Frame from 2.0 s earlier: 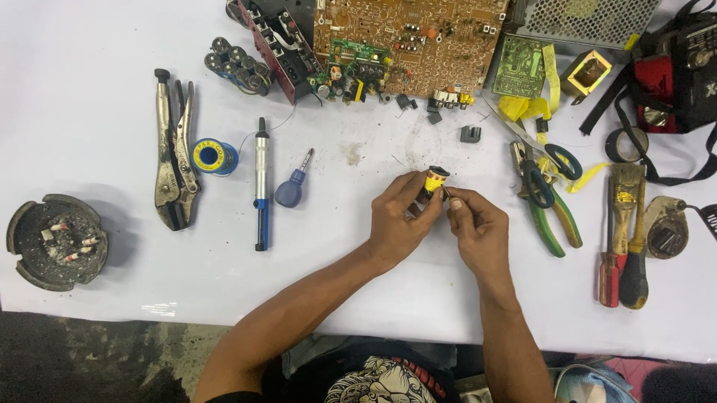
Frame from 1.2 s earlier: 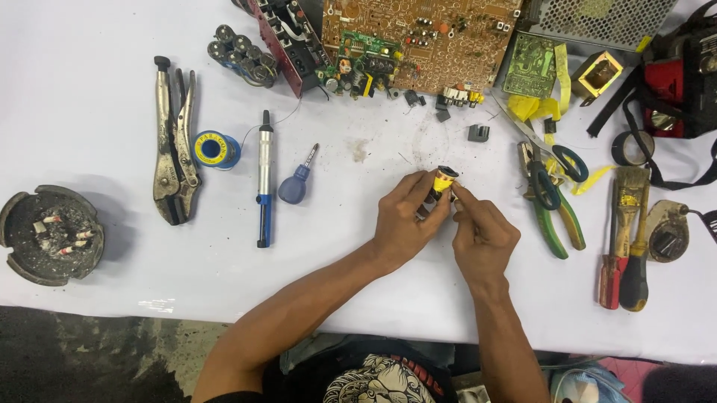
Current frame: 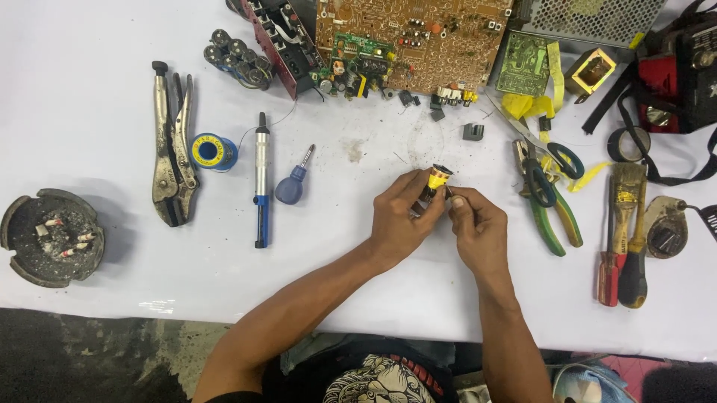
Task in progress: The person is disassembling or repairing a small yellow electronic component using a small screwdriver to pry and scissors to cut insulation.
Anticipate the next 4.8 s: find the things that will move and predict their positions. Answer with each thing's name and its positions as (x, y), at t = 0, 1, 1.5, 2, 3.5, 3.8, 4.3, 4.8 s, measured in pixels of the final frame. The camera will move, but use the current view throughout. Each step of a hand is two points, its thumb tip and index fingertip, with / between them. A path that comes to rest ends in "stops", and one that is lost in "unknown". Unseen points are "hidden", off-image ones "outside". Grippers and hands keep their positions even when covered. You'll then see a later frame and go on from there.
thin clear-handled screwdriver: (450, 197) (451, 197) (450, 197) (454, 194) (461, 205) (463, 207) (455, 201) (460, 193)
left hand: (443, 190)/(431, 169) (438, 188)/(445, 161) (441, 188)/(447, 168) (434, 186)/(441, 167) (433, 180)/(446, 172) (436, 181)/(449, 173) (439, 185)/(451, 173) (429, 174)/(445, 168)
right hand: (457, 198)/(441, 193) (454, 201)/(448, 186) (455, 201)/(449, 186) (459, 200)/(453, 184) (460, 198)/(455, 182) (461, 199)/(454, 183) (458, 198)/(450, 184) (463, 193)/(458, 176)

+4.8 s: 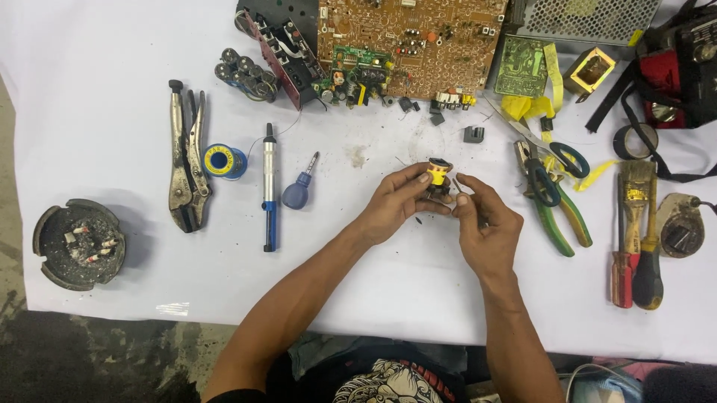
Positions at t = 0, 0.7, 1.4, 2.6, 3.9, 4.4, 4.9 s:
small yellow transformer coil: (438, 176) (439, 177) (434, 173) (427, 171) (425, 164) stops
thin clear-handled screwdriver: (463, 194) (466, 208) (484, 216) (482, 203) stops
dark-handled scissors: (542, 149) (542, 149) (542, 149) (541, 155) (569, 163) (518, 192) (537, 210)
crumpled wad of yellow tape: (524, 107) (524, 107) (524, 107) (524, 107) (532, 112) (494, 130) (502, 131)
left hand: (430, 176)/(446, 170) (434, 178)/(451, 172) (428, 175)/(442, 167) (426, 180)/(429, 162) (421, 170)/(435, 156) (419, 170)/(436, 152) (415, 167)/(433, 162)
right hand: (464, 194)/(459, 177) (461, 201)/(451, 178) (478, 200)/(476, 179) (561, 177)/(558, 156) (570, 194)/(575, 179) (528, 234)/(548, 192) (524, 259)/(540, 230)

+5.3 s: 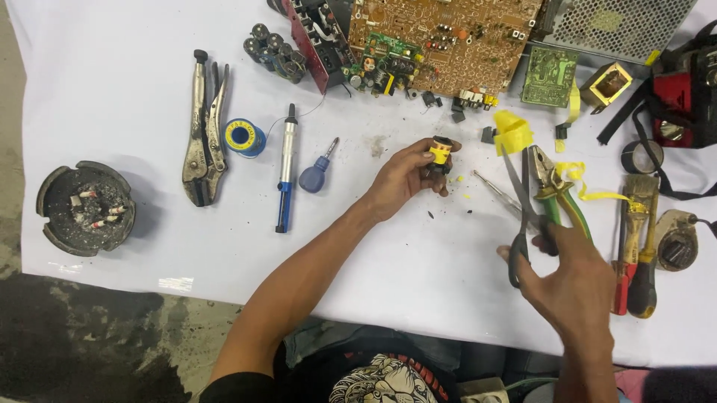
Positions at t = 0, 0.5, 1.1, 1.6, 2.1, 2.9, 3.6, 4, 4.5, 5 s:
small yellow transformer coil: (440, 154) (430, 156) (419, 151) (433, 159) (445, 157) (446, 159) (459, 182) (462, 176) (449, 155) (452, 156)
dark-handled scissors: (527, 210) (563, 206) (456, 230) (601, 143) (642, 139) (501, 210) (509, 137) (507, 138) (499, 191) (500, 207)
crumpled wad of yellow tape: (512, 132) (553, 120) (450, 243) (574, 170) (565, 166) stops
left hand: (433, 157)/(457, 147) (452, 160)/(459, 149) (441, 142)/(452, 135) (427, 165)/(454, 136) (439, 161)/(454, 148) (438, 162)/(457, 156) (456, 182)/(474, 184) (470, 200)/(469, 167) (456, 175)/(451, 149) (459, 177)/(455, 148)
right hand: (506, 252)/(539, 234) (600, 257)/(515, 245) (456, 261)/(473, 232) (565, 176)/(609, 162) (582, 168)/(607, 168) (497, 240)/(528, 227) (459, 180)/(476, 158) (463, 171)/(482, 157) (483, 223)/(519, 203) (496, 235)/(529, 228)

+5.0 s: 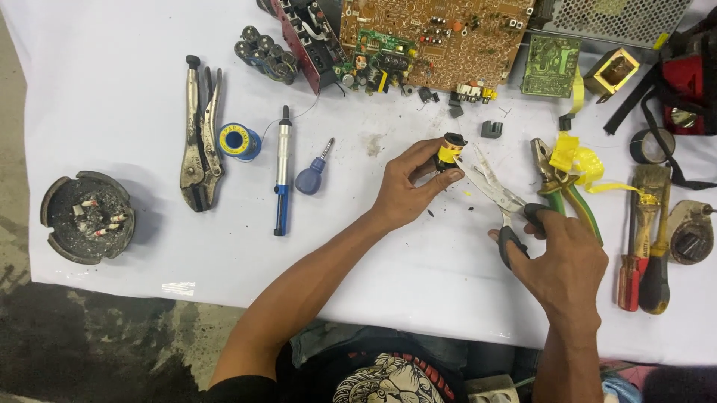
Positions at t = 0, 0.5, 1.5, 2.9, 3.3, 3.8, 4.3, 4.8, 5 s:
dark-handled scissors: (502, 203) (502, 204) (505, 204) (509, 208) (506, 217) (506, 215) (512, 214) stops
left hand: (457, 174)/(453, 144) (460, 177)/(453, 143) (461, 177)/(454, 146) (463, 179)/(459, 150) stops
right hand: (499, 232)/(533, 224) (505, 233)/(532, 218) (493, 229)/(537, 237) (506, 229)/(538, 239) (494, 236)/(530, 245) (521, 241)/(531, 251) (526, 232)/(542, 245) (501, 231)/(547, 248) (502, 229)/(545, 244)

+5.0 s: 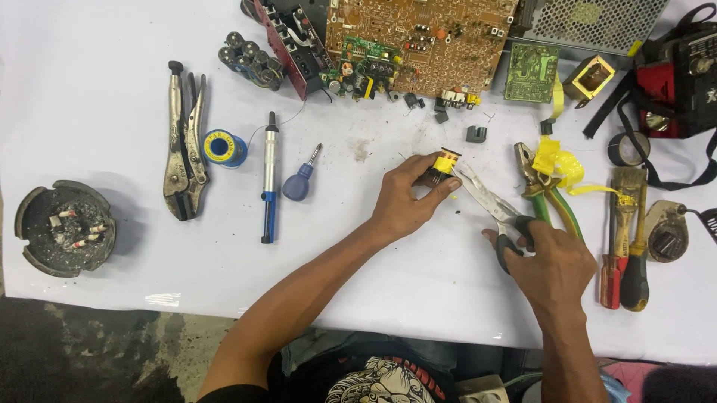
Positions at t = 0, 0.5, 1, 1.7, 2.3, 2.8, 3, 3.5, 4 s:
right hand: (488, 231)/(530, 245) (500, 229)/(538, 244) (507, 220)/(545, 242) (527, 238)/(537, 241) (498, 228)/(542, 246) (497, 230)/(542, 244) (512, 225)/(543, 244) (520, 238)/(538, 240) (496, 231)/(538, 241)

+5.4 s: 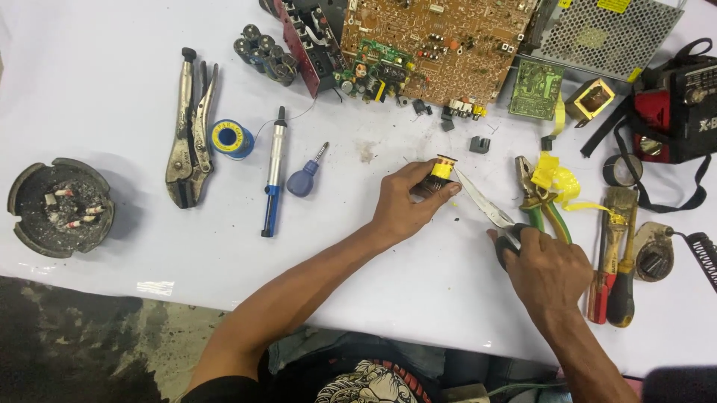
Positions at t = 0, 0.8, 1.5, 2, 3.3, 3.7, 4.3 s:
dark-handled scissors: (497, 217) (502, 221) (500, 218) (499, 221) (500, 222) (500, 221) (562, 205)
right hand: (506, 232)/(530, 249) (499, 236)/(538, 256) (507, 235)/(539, 249) (513, 244)/(532, 251) (489, 238)/(533, 253) (493, 234)/(535, 253) (545, 235)/(593, 224)

